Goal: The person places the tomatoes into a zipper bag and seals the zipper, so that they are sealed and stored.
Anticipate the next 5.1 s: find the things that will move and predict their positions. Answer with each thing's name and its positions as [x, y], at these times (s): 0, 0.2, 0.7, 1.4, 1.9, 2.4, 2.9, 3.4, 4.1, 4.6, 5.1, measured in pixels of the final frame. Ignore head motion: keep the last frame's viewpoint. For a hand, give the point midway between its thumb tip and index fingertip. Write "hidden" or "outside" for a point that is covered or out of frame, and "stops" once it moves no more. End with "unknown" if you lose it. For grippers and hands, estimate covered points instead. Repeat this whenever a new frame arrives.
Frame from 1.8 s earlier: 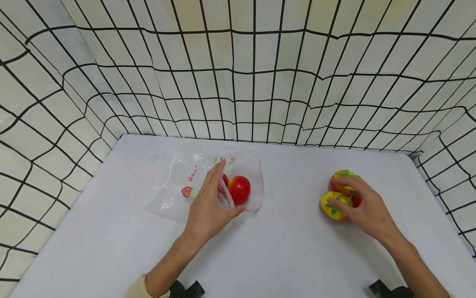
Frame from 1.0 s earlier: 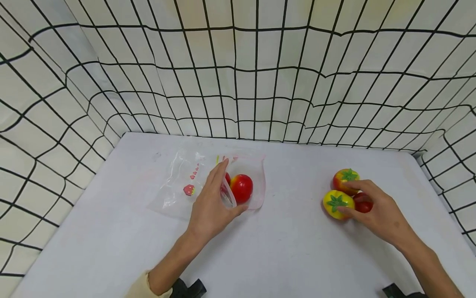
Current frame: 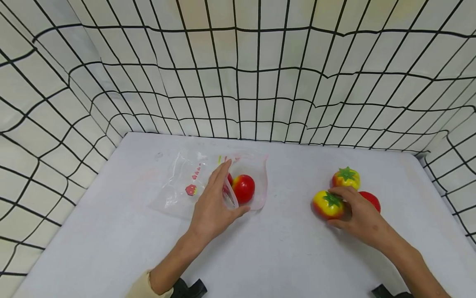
red tomato: [229, 179] [229, 179] [229, 179] [229, 179] [229, 179] [229, 179] [229, 179] [229, 179] [222, 179] [217, 176] [217, 173]
yellow tomato with green stem: [328, 204] [325, 204] [316, 202] [305, 196] [296, 195] [290, 190] [280, 188] [274, 189] [268, 189] [261, 185] [260, 181]
right hand: [317, 206] [314, 206] [306, 205] [297, 198] [289, 197] [284, 189] [275, 190] [270, 190] [263, 190] [256, 187] [257, 183]

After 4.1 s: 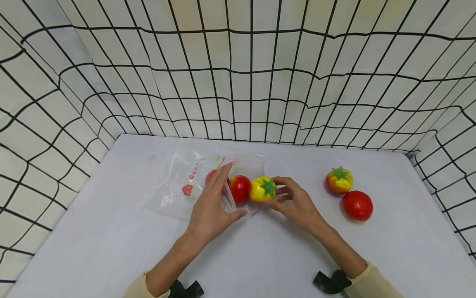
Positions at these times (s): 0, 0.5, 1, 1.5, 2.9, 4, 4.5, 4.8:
red tomato: [216, 180] [211, 177] [211, 175] [209, 174] [205, 167] stops
red tomato: [239, 189] [234, 186] [233, 183] [231, 182] [222, 175] stops
yellow tomato with green stem: [263, 190] [256, 186] [255, 182] [253, 181] [243, 180] [237, 193] stops
right hand: [258, 191] [251, 187] [251, 184] [248, 183] [242, 187] [267, 188] [287, 180] [299, 176]

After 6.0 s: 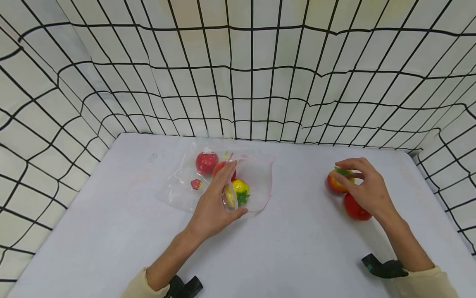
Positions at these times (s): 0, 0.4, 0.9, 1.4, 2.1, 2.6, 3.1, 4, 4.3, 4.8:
red-yellow tomato with green stem: [341, 180] [341, 180] [341, 180] [340, 180] [336, 177] [330, 178] [319, 178] [299, 188] [293, 192] [284, 194]
right hand: [325, 170] [332, 171] [334, 173] [331, 175] [327, 172] [322, 174] [312, 177] [294, 187] [287, 192] [278, 194]

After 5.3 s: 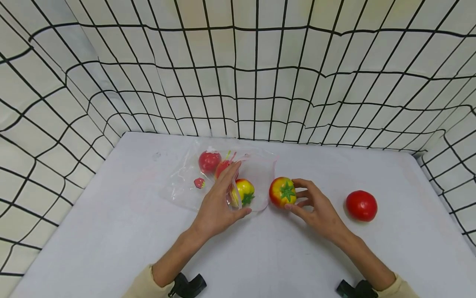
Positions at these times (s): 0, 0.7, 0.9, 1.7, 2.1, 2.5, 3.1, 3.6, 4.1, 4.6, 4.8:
red-yellow tomato with green stem: [283, 192] [270, 195] [266, 196] [261, 190] [254, 184] [251, 181] stops
right hand: [278, 193] [268, 195] [264, 196] [261, 192] [255, 193] [253, 193] [249, 192] [258, 191] [265, 191] [273, 190] [278, 188]

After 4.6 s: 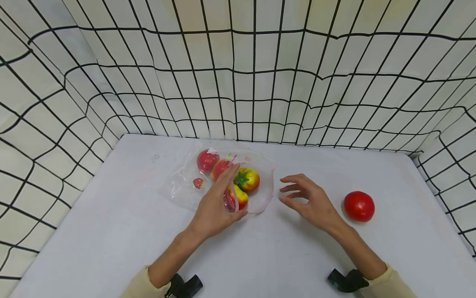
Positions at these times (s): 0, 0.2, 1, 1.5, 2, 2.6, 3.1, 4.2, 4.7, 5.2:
red tomato: [358, 206] [358, 206] [358, 206] [358, 206] [358, 206] [358, 206] [358, 206] [358, 205] [355, 206] [344, 202]
right hand: [271, 190] [276, 189] [300, 184] [313, 186] [322, 186] [337, 189] [349, 189] [347, 199] [342, 203] [332, 201]

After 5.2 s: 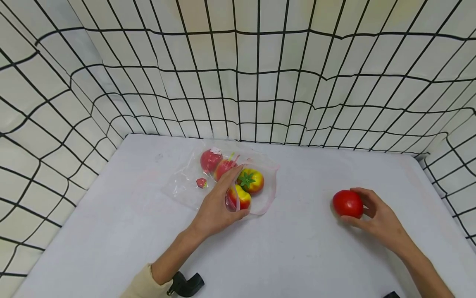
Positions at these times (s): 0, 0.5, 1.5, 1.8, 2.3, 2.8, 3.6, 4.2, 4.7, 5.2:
red tomato: [226, 171] [226, 171] [226, 171] [226, 171] [226, 171] [226, 171] [226, 171] [226, 171] [229, 165] [232, 160]
red tomato: [348, 204] [335, 202] [318, 203] [312, 201] [299, 200] [288, 200] [279, 198] [268, 201] [263, 201] [257, 199]
right hand: [335, 203] [324, 201] [306, 203] [301, 201] [289, 201] [281, 200] [273, 199] [263, 202] [258, 202] [254, 200]

